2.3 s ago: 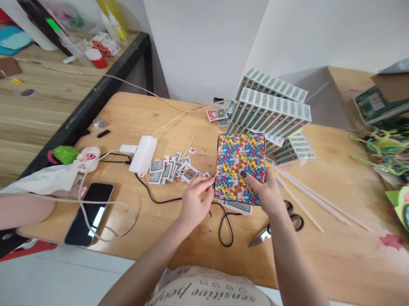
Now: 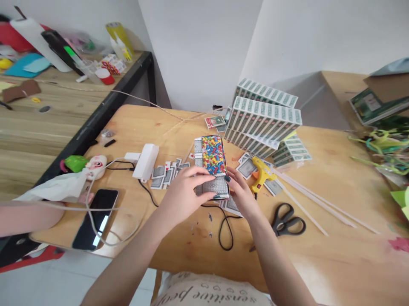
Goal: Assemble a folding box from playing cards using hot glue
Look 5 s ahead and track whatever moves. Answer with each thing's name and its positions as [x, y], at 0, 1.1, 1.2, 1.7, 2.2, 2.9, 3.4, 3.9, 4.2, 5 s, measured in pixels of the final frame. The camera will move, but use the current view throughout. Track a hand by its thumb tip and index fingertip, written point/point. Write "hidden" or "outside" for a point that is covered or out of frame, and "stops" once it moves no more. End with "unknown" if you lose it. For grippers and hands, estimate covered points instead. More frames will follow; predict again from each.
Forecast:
right hand: [227, 178]/[225, 168] [222, 177]/[222, 167] [222, 177]/[222, 167] [223, 177]/[222, 168] [223, 177]/[222, 167] [222, 178]/[222, 167] [225, 177]/[224, 167] [258, 186]/[261, 189] [256, 184]/[259, 188] [240, 195]/[239, 182]

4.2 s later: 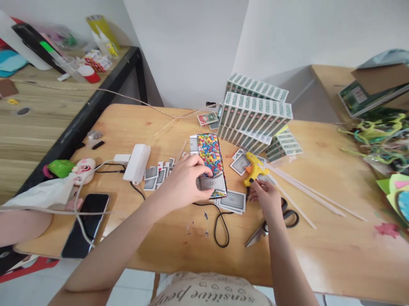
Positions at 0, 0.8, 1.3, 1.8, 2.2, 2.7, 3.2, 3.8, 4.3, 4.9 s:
left hand: [211, 190]/[211, 180] [210, 190]/[211, 179] [210, 190]/[211, 179] [202, 189]/[205, 177] [199, 189]/[205, 180] [206, 191]/[203, 178] [209, 172]/[210, 176] [212, 194]/[201, 173] [214, 194]/[215, 181] [213, 194]/[213, 182]
right hand: [251, 180]/[254, 184] [234, 193]/[232, 179] [225, 192]/[218, 176] [225, 192]/[219, 177] [225, 193]/[219, 178] [224, 193]/[219, 177] [225, 193]/[219, 177] [228, 193]/[217, 180] [233, 189]/[224, 174] [252, 172]/[255, 188]

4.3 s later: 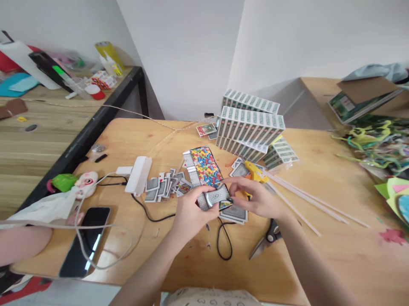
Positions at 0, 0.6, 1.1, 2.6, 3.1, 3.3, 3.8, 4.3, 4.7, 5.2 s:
colorful playing-card box: [205, 173] [205, 174] [202, 175] [213, 169] [216, 172] [210, 174] stops
folded gray playing card: [215, 196] [215, 196] [214, 197] [230, 197] [216, 194] [201, 193] [199, 193] [196, 192] stops
yellow hot glue gun: [255, 173] [255, 173] [255, 173] [283, 188] [291, 186] [263, 184] [246, 178] [237, 174] [239, 174] [244, 172]
left hand: [216, 205]/[216, 191] [214, 204]/[214, 192] [212, 203]/[211, 193] [231, 201]/[233, 195] [212, 198]/[218, 190] [196, 199]/[201, 190] [195, 198]/[199, 190] [192, 199]/[195, 189] stops
right hand: [233, 199]/[224, 184] [252, 181]/[257, 197] [245, 175]/[254, 188] [264, 193]/[265, 193] [270, 191]/[281, 199] [252, 191]/[265, 201] [247, 185]/[251, 184] [241, 181]/[245, 178] [245, 183]/[245, 178] [251, 183]/[247, 176]

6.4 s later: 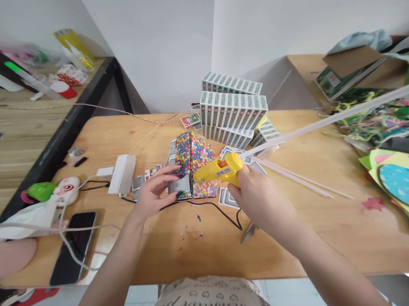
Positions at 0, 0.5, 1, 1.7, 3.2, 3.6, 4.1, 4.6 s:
yellow hot glue gun: [220, 169] [222, 172] [224, 174] [247, 174] [241, 176] stops
left hand: [177, 193]/[180, 182] [178, 193]/[180, 182] [180, 193]/[181, 182] [180, 192]/[182, 181] [175, 193]/[184, 188] [175, 194]/[183, 190] [178, 196]/[186, 191] [178, 198]/[188, 192]
right hand: [236, 181]/[234, 180] [237, 183]/[235, 182] [239, 185]/[236, 185] [243, 188]/[253, 190] [200, 179]/[206, 171] [199, 180]/[206, 172] [199, 181]/[206, 171] [196, 185]/[207, 172]

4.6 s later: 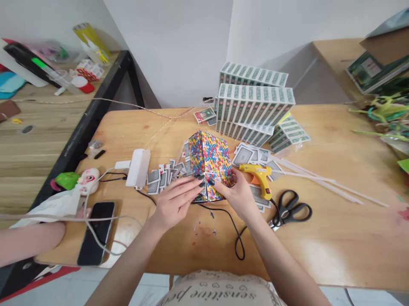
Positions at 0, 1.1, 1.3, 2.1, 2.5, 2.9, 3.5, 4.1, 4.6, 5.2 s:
left hand: [194, 194]/[205, 189] [198, 198]/[206, 199] [200, 201]/[206, 199] [206, 205]/[210, 199] [213, 204]/[212, 195] [211, 200]/[212, 190] [209, 199]/[209, 191] [212, 198]/[217, 189] [217, 197]/[222, 188] [218, 197]/[224, 189]
right hand: [211, 182]/[221, 169] [212, 184]/[223, 168] [212, 184]/[223, 169] [214, 183]/[224, 169] [214, 183]/[224, 169] [213, 183]/[224, 169] [210, 185]/[225, 169] [214, 184]/[217, 177] [248, 179]/[268, 177] [254, 181]/[273, 182]

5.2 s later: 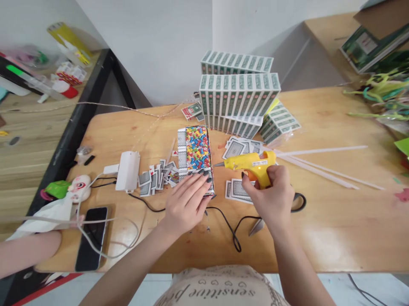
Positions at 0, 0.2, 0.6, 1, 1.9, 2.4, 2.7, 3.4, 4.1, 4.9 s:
folded gray playing card: hidden hidden hidden hidden hidden [208, 182] [208, 182] [208, 181] [208, 182] [192, 183]
yellow hot glue gun: [252, 165] [249, 165] [250, 164] [251, 163] [252, 166] [253, 169] [254, 170] [255, 176] [264, 164] [246, 167]
left hand: [207, 195]/[212, 187] [207, 195]/[212, 186] [207, 196]/[212, 186] [207, 196]/[211, 186] [207, 195]/[211, 186] [208, 195]/[208, 188] [208, 195]/[208, 187] [208, 195]/[209, 188] [208, 195]/[209, 188] [197, 196]/[193, 188]
right hand: [244, 176]/[263, 175] [244, 177]/[262, 176] [246, 177]/[262, 175] [250, 176]/[262, 176] [253, 179]/[264, 177] [254, 183]/[264, 180] [255, 184]/[265, 183] [259, 191]/[266, 191] [256, 176]/[271, 177] [204, 177]/[205, 175]

